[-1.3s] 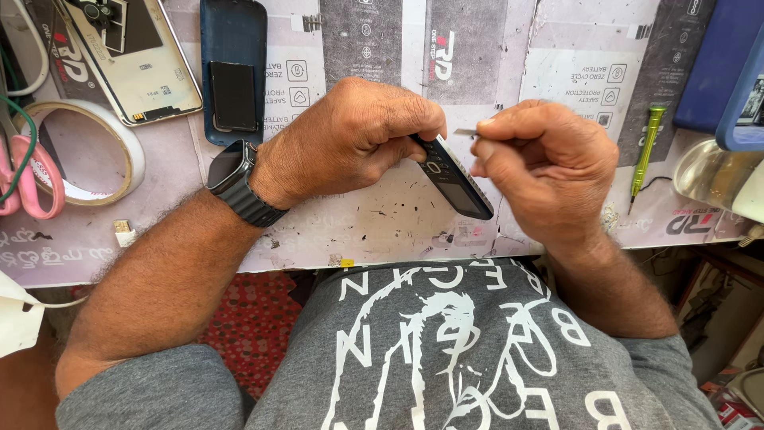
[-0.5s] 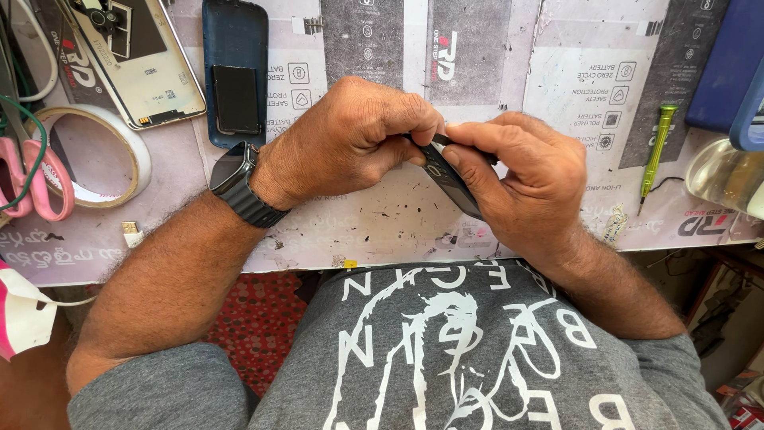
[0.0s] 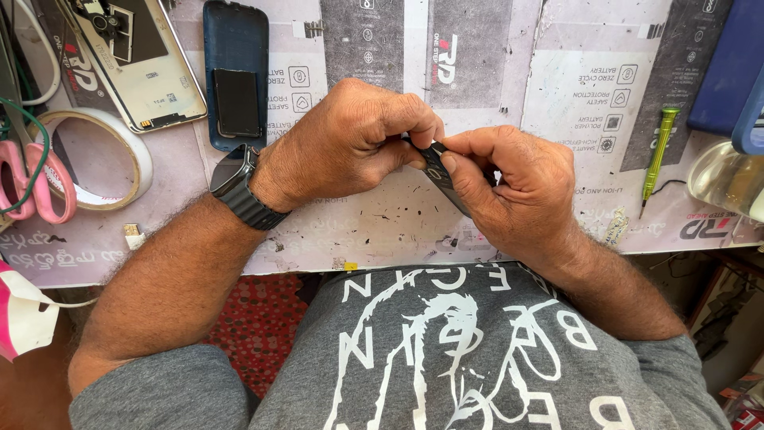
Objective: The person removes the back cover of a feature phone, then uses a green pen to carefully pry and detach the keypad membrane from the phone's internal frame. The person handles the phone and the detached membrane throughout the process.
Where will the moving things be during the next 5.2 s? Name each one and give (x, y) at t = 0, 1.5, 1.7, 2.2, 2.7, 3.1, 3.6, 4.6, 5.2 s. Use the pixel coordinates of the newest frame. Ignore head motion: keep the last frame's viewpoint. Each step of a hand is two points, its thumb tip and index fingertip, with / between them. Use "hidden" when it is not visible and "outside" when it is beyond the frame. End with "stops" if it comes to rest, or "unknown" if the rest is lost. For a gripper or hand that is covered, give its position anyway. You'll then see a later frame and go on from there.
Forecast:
flat metal pry blade: (487, 168) (473, 166) (472, 160) (469, 176) (476, 174) (481, 172) (488, 170) (495, 184) (504, 190)
left hand: (417, 153)/(432, 139) (421, 155)/(410, 146) (422, 159)/(414, 145) (423, 157)/(414, 146) (421, 159)/(416, 146) (421, 160)/(422, 146) (414, 157)/(415, 144) stops
right hand: (447, 156)/(453, 147) (440, 154)/(443, 150) (445, 153)/(444, 151) (442, 156)/(448, 152) (439, 160)/(442, 156) (445, 156)/(446, 155) (456, 158)/(454, 153) (462, 174)/(463, 166) (464, 179)/(465, 173)

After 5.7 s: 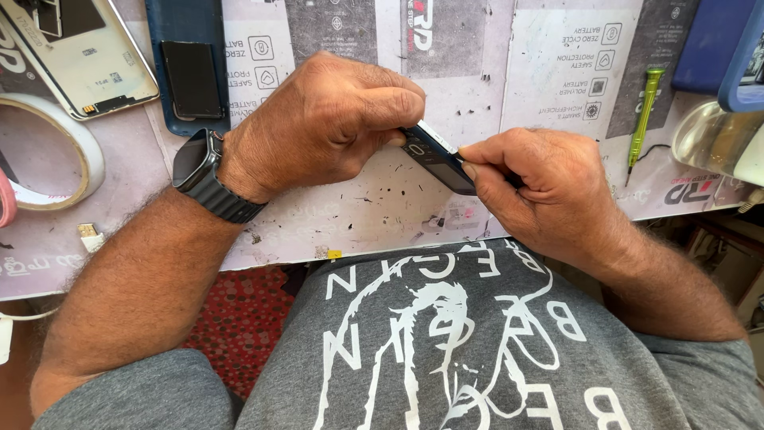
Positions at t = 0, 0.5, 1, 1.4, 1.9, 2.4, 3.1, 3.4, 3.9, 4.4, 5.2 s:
feature phone body: (438, 152) (446, 152) (443, 161) (435, 155) (440, 165) (455, 157) (456, 157) (455, 154) (445, 161) (444, 155) (444, 154)
phone front cover with keypad: (437, 161) (445, 162) (442, 166) (434, 160) (438, 170) (453, 166) (454, 164) (452, 161) (444, 166) stops
flat metal pry blade: (510, 177) hidden hidden hidden hidden hidden (593, 65) stops
light blue plastic pick: hidden hidden hidden hidden hidden hidden (530, 156) (506, 152) (458, 144) (460, 148) (471, 163)
left hand: (410, 133)/(404, 126) (413, 135)/(420, 120) (415, 122)/(423, 125) (411, 135)/(429, 116) (415, 137)/(432, 127) (430, 143)/(433, 128) (422, 142)/(424, 124) (420, 143)/(418, 125) (419, 141)/(421, 127) (417, 136)/(418, 122) (413, 132)/(415, 122)
right hand: (469, 167)/(473, 160) (477, 168)/(478, 159) (481, 177)/(478, 167) (469, 164)/(469, 152) (477, 177)/(475, 173) (489, 167)/(493, 160) (522, 172)/(537, 146) (506, 168)/(508, 157) (457, 147)/(462, 127) (459, 148)/(469, 138) (474, 168)/(482, 159)

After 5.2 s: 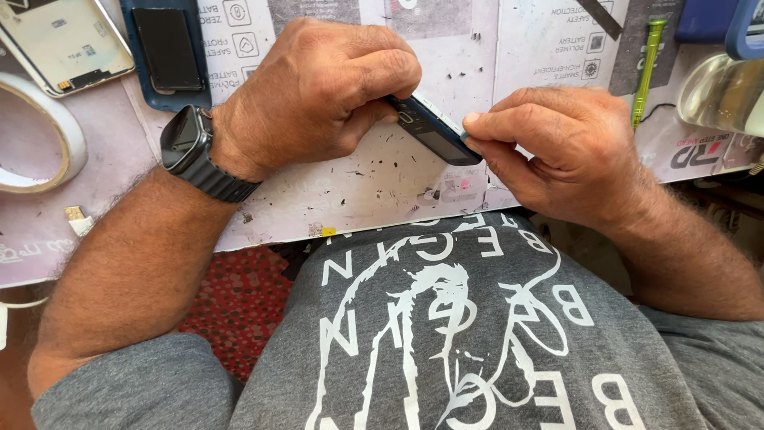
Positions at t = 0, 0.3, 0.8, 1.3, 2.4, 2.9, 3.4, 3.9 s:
feature phone body: (436, 125) (432, 131) (417, 127) (399, 132) (442, 114) stops
phone front cover with keypad: (433, 134) (429, 138) (416, 134) (400, 139) (440, 125) stops
light blue plastic pick: (466, 134) (463, 140) (424, 101) (394, 89) (480, 115) (490, 125) (494, 129) (498, 133)
left hand: (400, 103)/(400, 91) (402, 106)/(395, 93) (394, 115)/(400, 75) (390, 122)/(377, 58) (403, 116)/(391, 90) (407, 117)/(394, 89) (405, 116)/(396, 90) (408, 110)/(398, 85)
right hand: (469, 139)/(477, 129) (468, 142)/(479, 128) (427, 103)/(435, 92) (394, 88)/(405, 81) (483, 117)/(494, 103) (491, 128)/(500, 114) (502, 130)/(503, 122) (498, 134)/(513, 122)

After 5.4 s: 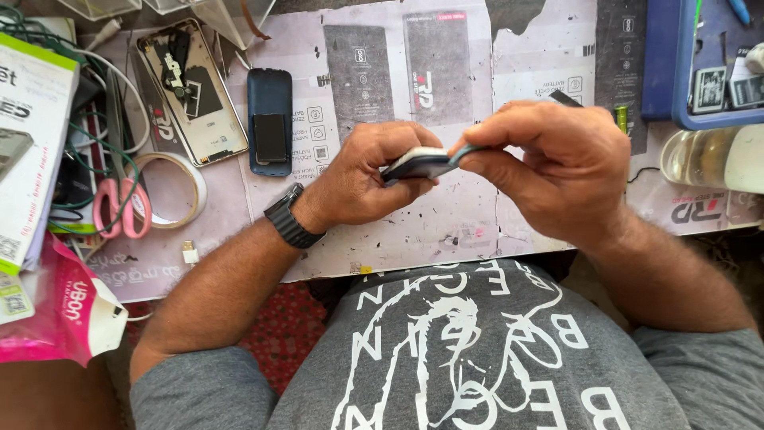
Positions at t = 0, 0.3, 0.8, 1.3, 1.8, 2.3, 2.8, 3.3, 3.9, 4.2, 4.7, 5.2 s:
feature phone body: (418, 160) (415, 162) (410, 150) (413, 143) (402, 131) (401, 166) (400, 171) (398, 168) (392, 163) (384, 157) (375, 151) (372, 150)
phone front cover with keypad: (420, 168) (419, 169) (413, 155) (415, 149) (405, 135) (405, 171) (401, 175) (399, 172) (392, 165) (384, 159) (375, 153) (372, 153)
light blue plastic pick: (463, 153) (430, 143) (417, 137) (418, 131) (422, 133) (426, 135) (425, 145) (430, 140) (438, 123) (432, 126) (413, 133) (408, 139)
left hand: (430, 187)/(436, 171) (428, 181)/(442, 147) (424, 170)/(436, 144) (422, 164)/(441, 135) (419, 154)/(436, 129) (402, 166)/(437, 141) (382, 138)/(437, 142) (382, 137)/(435, 141) (362, 114)/(425, 131) (346, 100)/(414, 124) (330, 89)/(402, 117) (329, 88)/(400, 116)
right hand: (471, 157)/(478, 135) (442, 144)/(442, 127) (428, 134)/(428, 118) (436, 129)/(431, 108) (433, 118)/(428, 99) (433, 134)/(436, 115) (436, 140)/(437, 128) (436, 138)/(439, 122) (437, 128)/(444, 112) (433, 132)/(437, 113) (420, 138)/(426, 126) (411, 146)/(419, 135)

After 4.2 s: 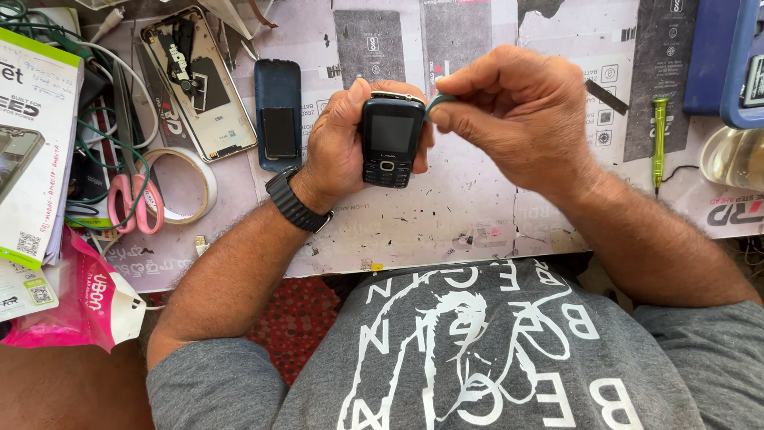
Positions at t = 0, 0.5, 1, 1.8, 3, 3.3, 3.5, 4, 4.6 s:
feature phone body: (390, 140) (382, 134) (379, 132) (374, 127) (363, 119) (381, 113) (373, 121) (376, 119) (375, 115)
phone front cover with keypad: (390, 142) (382, 136) (379, 136) (374, 129) (364, 122) (381, 115) (373, 123) (376, 122) (375, 117)
light blue plastic pick: (438, 103) (421, 112) (416, 118) (413, 126) (401, 146) (439, 146) (544, 154) (603, 155) (596, 153)
left hand: (352, 80)/(422, 106) (336, 70)/(409, 99) (335, 68)/(407, 97) (330, 56)/(398, 100) (313, 54)/(387, 92) (327, 43)/(397, 83) (326, 57)/(389, 92) (323, 62)/(391, 99) (325, 53)/(396, 70)
right hand: (440, 112)/(445, 93) (427, 120)/(433, 107) (418, 128)/(426, 116) (415, 131)/(423, 120) (403, 156)/(408, 143) (443, 153)/(448, 138) (544, 155)/(546, 140) (599, 148)/(606, 133) (447, 161)/(474, 108)

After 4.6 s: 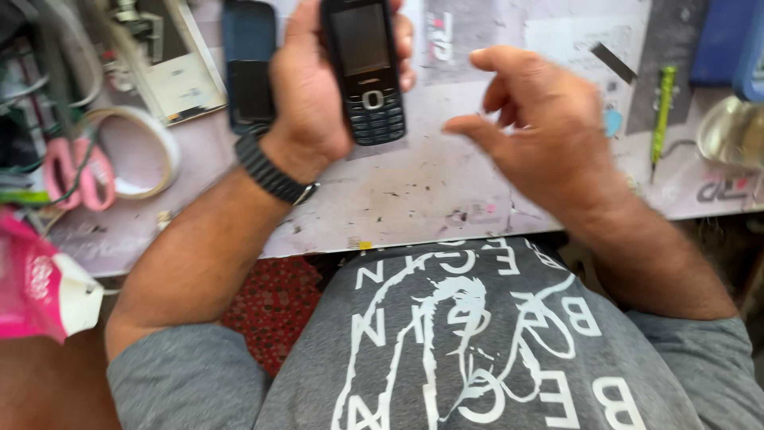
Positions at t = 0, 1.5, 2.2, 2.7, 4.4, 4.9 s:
feature phone body: (364, 69) (352, 53) (358, 48) (367, 51) (376, 65) (394, 52)
phone front cover with keypad: (364, 72) (364, 57) (417, 37) outside outside outside
left hand: outside/(391, 13) outside/(374, 16) outside (334, 5)/outside (384, 49)/(389, 6) (405, 70)/(408, 3)
right hand: (446, 127)/(481, 66) (367, 123)/(377, 48) (419, 62)/(418, 29) outside (698, 17)/(688, 15) outside

